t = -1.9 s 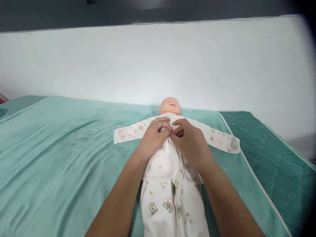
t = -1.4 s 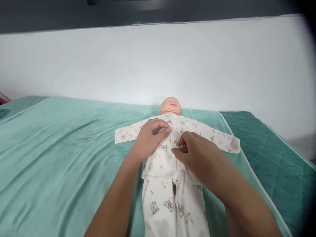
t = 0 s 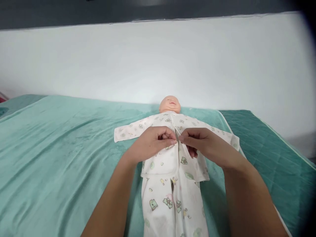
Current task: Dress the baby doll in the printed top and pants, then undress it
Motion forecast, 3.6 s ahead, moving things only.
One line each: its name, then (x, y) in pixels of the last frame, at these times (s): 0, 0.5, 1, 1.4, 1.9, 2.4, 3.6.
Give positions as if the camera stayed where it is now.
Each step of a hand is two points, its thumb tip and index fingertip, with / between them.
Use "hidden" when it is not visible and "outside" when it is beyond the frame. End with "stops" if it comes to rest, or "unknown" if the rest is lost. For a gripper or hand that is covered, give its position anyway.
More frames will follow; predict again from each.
left hand: (177, 140)/(176, 144) (175, 139)/(174, 140) (172, 135)/(170, 134) (173, 137)/(172, 137) (173, 138)/(173, 137) (175, 141)/(174, 137) (170, 143)/(170, 141)
right hand: (181, 137)/(188, 149) (178, 136)/(181, 151) (178, 132)/(178, 145) (176, 135)/(177, 148) (180, 132)/(177, 142) (179, 134)/(176, 142) (177, 137)/(175, 138)

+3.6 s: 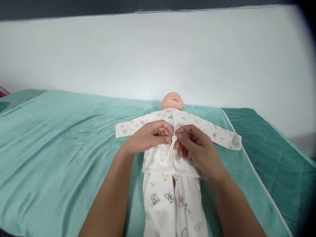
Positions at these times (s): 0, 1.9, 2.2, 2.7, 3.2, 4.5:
left hand: (172, 139)/(172, 137) (172, 117)/(178, 110) (172, 117)/(178, 111) (172, 117)/(178, 111) (172, 118)/(178, 110) (113, 135)/(117, 122)
right hand: (179, 133)/(177, 134) (179, 120)/(173, 112) (180, 117)/(174, 111) (180, 120)/(176, 114) (182, 122)/(177, 115) (224, 147)/(231, 139)

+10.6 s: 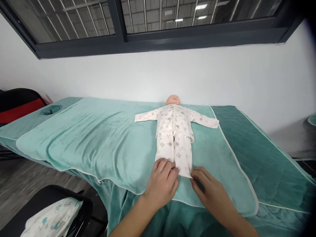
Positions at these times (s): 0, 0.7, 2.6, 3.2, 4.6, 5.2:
left hand: (176, 175)/(179, 172) (164, 174)/(166, 171) (165, 117)/(167, 115) (159, 124)/(159, 121) (159, 133)/(160, 134) (143, 124)/(141, 117)
right hand: (193, 180)/(191, 179) (198, 163)/(196, 168) unknown

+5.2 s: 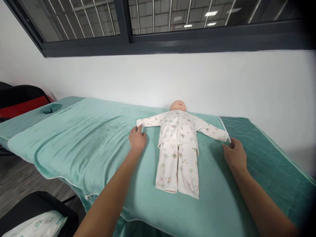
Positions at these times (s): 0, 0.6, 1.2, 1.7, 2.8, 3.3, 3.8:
white garment with teal print: (39, 225) (39, 225) (39, 225) (39, 225) (39, 225) outside (46, 226)
left hand: (143, 133)/(141, 125) (141, 132)/(142, 125) (140, 132)/(139, 125) (140, 132)/(140, 126) (111, 162)/(112, 155) outside outside
right hand: (224, 144)/(229, 138) (219, 141)/(220, 136) (220, 143)/(224, 137) (221, 143)/(226, 138) (221, 176)/(228, 165) unknown

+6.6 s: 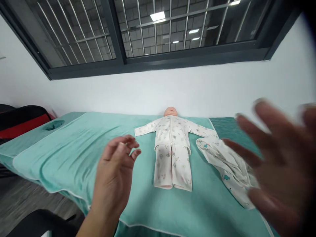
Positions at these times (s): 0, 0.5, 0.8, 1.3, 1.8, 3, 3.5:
left hand: (123, 143)/(126, 141) (166, 117)/(168, 116) (169, 116)/(171, 114) (169, 116)/(172, 113) (169, 116)/(172, 113) (170, 117)/(172, 119) (172, 120)/(172, 119)
right hand: (238, 183)/(284, 132) (176, 116)/(176, 113) (173, 118)/(172, 116) (172, 118)/(171, 116) (172, 118)/(169, 116) (174, 116)/(172, 119) (173, 117)/(171, 120)

